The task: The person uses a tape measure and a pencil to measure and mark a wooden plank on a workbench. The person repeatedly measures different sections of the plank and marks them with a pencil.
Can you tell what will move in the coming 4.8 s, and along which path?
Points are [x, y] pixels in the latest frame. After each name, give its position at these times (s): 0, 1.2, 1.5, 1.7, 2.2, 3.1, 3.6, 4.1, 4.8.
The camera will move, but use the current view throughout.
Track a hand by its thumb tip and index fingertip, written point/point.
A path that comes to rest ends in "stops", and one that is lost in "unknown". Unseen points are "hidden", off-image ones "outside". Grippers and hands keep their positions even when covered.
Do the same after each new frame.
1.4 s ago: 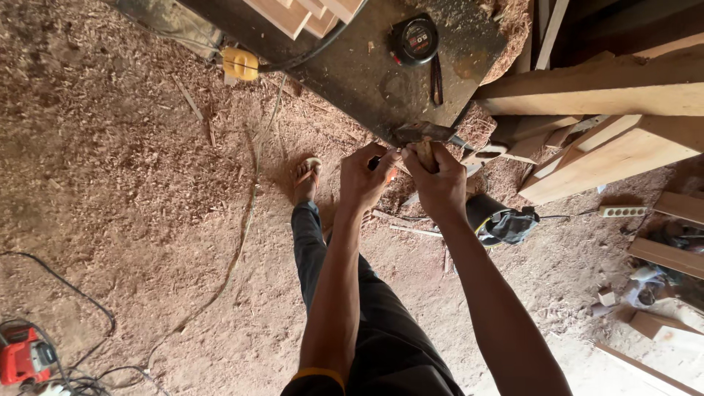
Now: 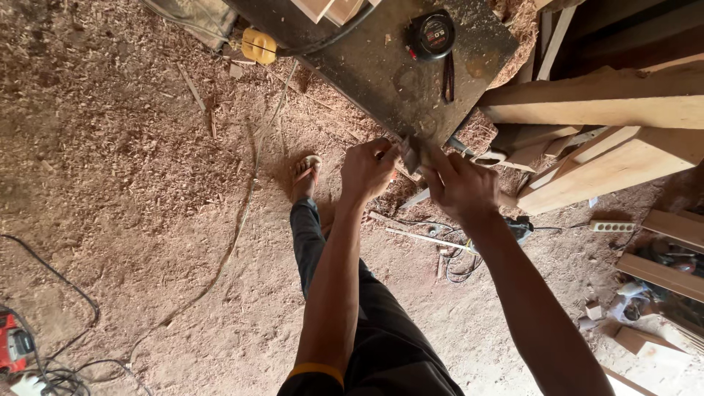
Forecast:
wooden-handled hammer: [427, 165] [424, 163] [421, 167] [419, 165] [415, 119] [488, 140] stops
red and black tape measure: [378, 157] [371, 166] [370, 167] [368, 167] [354, 185] [386, 241] [442, 245] [477, 269] [386, 169]
left hand: [399, 145]/[398, 153] [394, 154]/[388, 169] [390, 155]/[388, 169] [391, 153]/[386, 167] [374, 170]/[370, 166] [432, 208]/[420, 197] [476, 222]/[454, 221] [510, 223]/[504, 233] [413, 153]/[415, 151]
right hand: [433, 163]/[432, 145] [424, 166]/[425, 157] [421, 170]/[426, 160] [419, 167]/[425, 153] [409, 118]/[413, 112] [446, 197]/[439, 168] [491, 195]/[490, 187] [526, 197]/[537, 196] [455, 168]/[470, 154]

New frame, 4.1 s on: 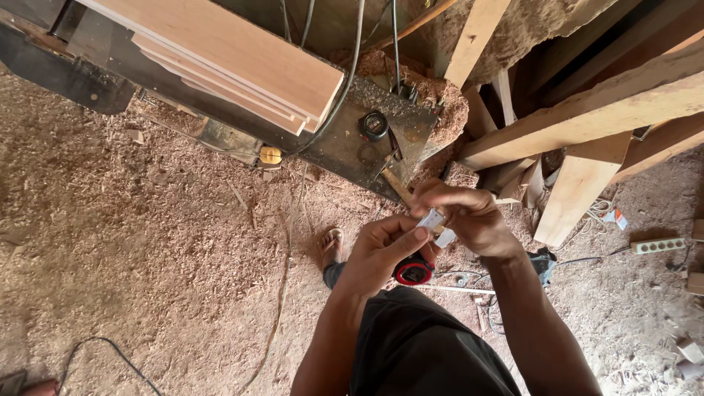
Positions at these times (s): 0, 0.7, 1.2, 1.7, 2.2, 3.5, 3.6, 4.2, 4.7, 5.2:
wooden-handled hammer: [395, 183] [395, 183] [407, 184] [411, 196] [396, 193] [379, 197] [376, 196] [395, 191] [413, 203] [401, 204]
red and black tape measure: [412, 270] [369, 222] [370, 210] [371, 210] [372, 212] [371, 216] [371, 215] [369, 216] [366, 223] [371, 226]
left hand: [421, 232]/[428, 242] [384, 207]/[390, 205] [382, 197]/[384, 204] [381, 196]/[380, 200] [382, 199]/[384, 203] [379, 206]/[383, 213] [379, 204]/[382, 215] [379, 205]/[383, 210] [380, 211]/[379, 208] [390, 214]/[387, 211]
right hand: [442, 216]/[430, 211] [421, 212]/[433, 200] [421, 220]/[428, 225] [418, 218]/[422, 223] [411, 218]/[412, 199] [401, 221]/[403, 200] [401, 221]/[403, 199] [418, 214]/[418, 193] [428, 229]/[435, 212] [421, 232]/[424, 214]

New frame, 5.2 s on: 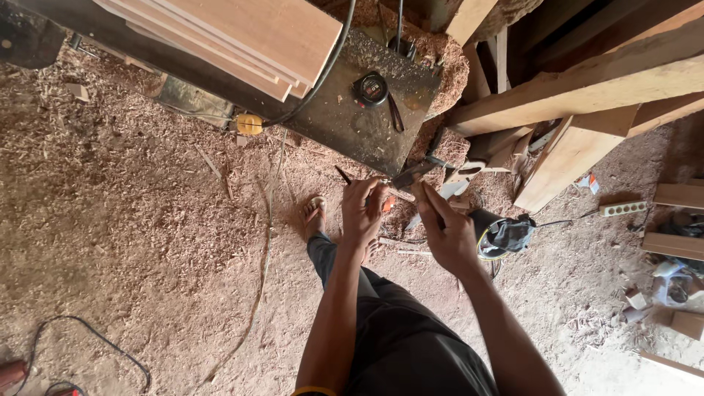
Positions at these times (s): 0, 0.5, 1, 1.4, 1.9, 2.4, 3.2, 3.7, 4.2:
wooden-handled hammer: [421, 187] [426, 183] [421, 176] [408, 174] [402, 177] [395, 176] [400, 174] [402, 179] [394, 177]
red and black tape measure: [365, 200] [356, 185] [357, 175] [366, 183] [360, 181] [356, 176] stops
left hand: [386, 187]/[382, 184] [368, 177]/[369, 176] [374, 168]/[373, 165] [380, 176]/[376, 169] [374, 174]/[372, 169] stops
right hand: [423, 208]/[425, 188] [426, 200]/[429, 177] [422, 193]/[426, 171] [412, 188]/[415, 166] [403, 188]/[406, 165] [399, 188]/[398, 167] [402, 186]/[402, 165] [401, 187]/[399, 170] [397, 187]/[396, 167]

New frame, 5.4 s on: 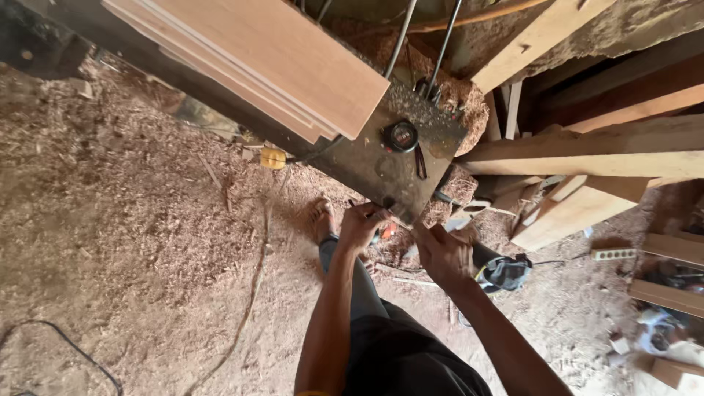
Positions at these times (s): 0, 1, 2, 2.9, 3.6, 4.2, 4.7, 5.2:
wooden-handled hammer: [412, 225] [417, 207] [417, 207] hidden hidden hidden hidden hidden
red and black tape measure: [365, 218] [418, 288] [380, 318] [375, 241] [447, 206] [470, 208] [486, 207] [494, 207]
black tape measure with wrist strap: [401, 136] [401, 136] [401, 136] [448, 214] [442, 205] hidden hidden hidden
left hand: [388, 211]/[389, 214] [450, 276]/[450, 259] [411, 303]/[409, 289] [401, 186]/[411, 194] [472, 173]/[476, 151] [535, 178]/[536, 157] [544, 179]/[546, 159] [561, 170]/[562, 157]
right hand: [417, 231]/[415, 211] [479, 281]/[477, 260] [438, 215]/[430, 200] [429, 213]/[457, 187] [458, 182]/[449, 173] [473, 188]/[460, 181] [473, 185]/[461, 169] [480, 179]/[466, 163]

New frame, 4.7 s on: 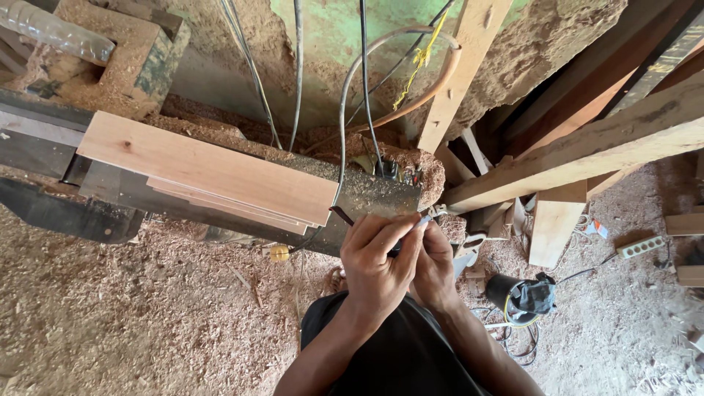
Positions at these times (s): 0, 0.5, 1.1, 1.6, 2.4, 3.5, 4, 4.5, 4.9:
red and black tape measure: [393, 252] [400, 250] hidden hidden hidden hidden hidden [354, 258] [365, 269]
left hand: [421, 226]/[415, 215] [429, 218]/[425, 211] [429, 221]/[423, 216] [427, 226]/[425, 206] [425, 218]/[426, 207] [427, 224]/[427, 203] [418, 217]/[413, 213] [385, 237]/[382, 230] [376, 240]/[375, 234]
right hand: [412, 235]/[401, 226] [416, 229]/[403, 221] [416, 238]/[402, 226] [374, 211]/[396, 212] [375, 204]/[392, 222] [383, 208]/[393, 226] [415, 236]/[392, 237] [389, 238]/[389, 227] [387, 239]/[387, 226]

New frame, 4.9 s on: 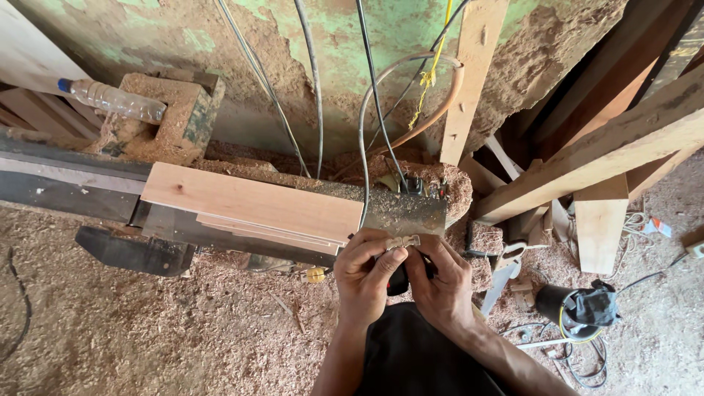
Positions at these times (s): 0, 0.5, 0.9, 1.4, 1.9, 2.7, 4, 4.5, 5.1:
wooden-handled hammer: hidden hidden [443, 281] [443, 281] [436, 272] [418, 285] [416, 285] [424, 263] [415, 262]
red and black tape measure: [393, 280] [377, 271] [373, 282] [392, 317] [391, 308] hidden hidden hidden [419, 340]
black tape measure with wrist strap: [424, 267] [409, 262] [403, 279] hidden hidden hidden hidden hidden hidden
left hand: [400, 251]/[399, 246] [381, 248]/[385, 242] [385, 267]/[384, 253] [389, 295]/[390, 292] [399, 293]/[395, 291] [399, 289]/[394, 294] [401, 287]/[400, 298] [403, 291]/[398, 303] [406, 304]/[407, 307]
right hand: [411, 250]/[409, 238] [400, 249]/[400, 237] [396, 264]/[397, 262] [424, 300]/[423, 293] [447, 291]/[457, 302] [432, 299]/[432, 279] [429, 295]/[425, 276] [428, 275]/[430, 257] [427, 307]/[416, 308]

